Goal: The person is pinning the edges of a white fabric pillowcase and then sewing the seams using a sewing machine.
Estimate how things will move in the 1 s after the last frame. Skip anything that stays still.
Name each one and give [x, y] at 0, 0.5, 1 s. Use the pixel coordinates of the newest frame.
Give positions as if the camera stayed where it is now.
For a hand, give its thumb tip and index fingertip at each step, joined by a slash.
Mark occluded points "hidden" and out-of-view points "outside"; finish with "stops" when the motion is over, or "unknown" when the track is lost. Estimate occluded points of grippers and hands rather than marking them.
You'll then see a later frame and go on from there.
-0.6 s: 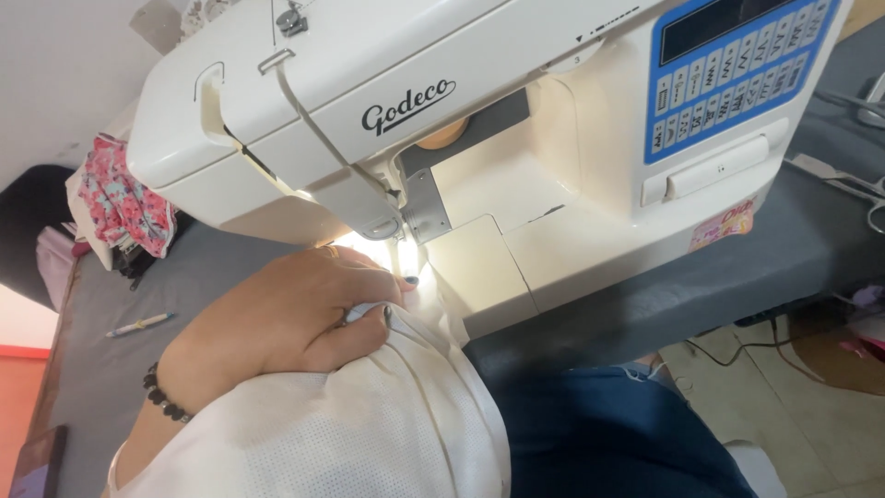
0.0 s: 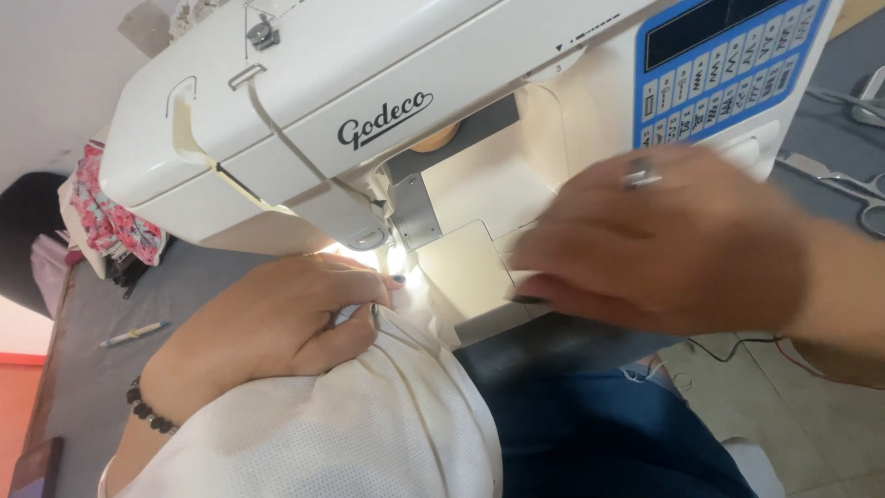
left hand: [367, 314]/[346, 326] [373, 310]/[381, 317] [369, 300]/[391, 304]
right hand: [543, 275]/[560, 251] [403, 194]/[401, 189] [393, 207]/[389, 191]

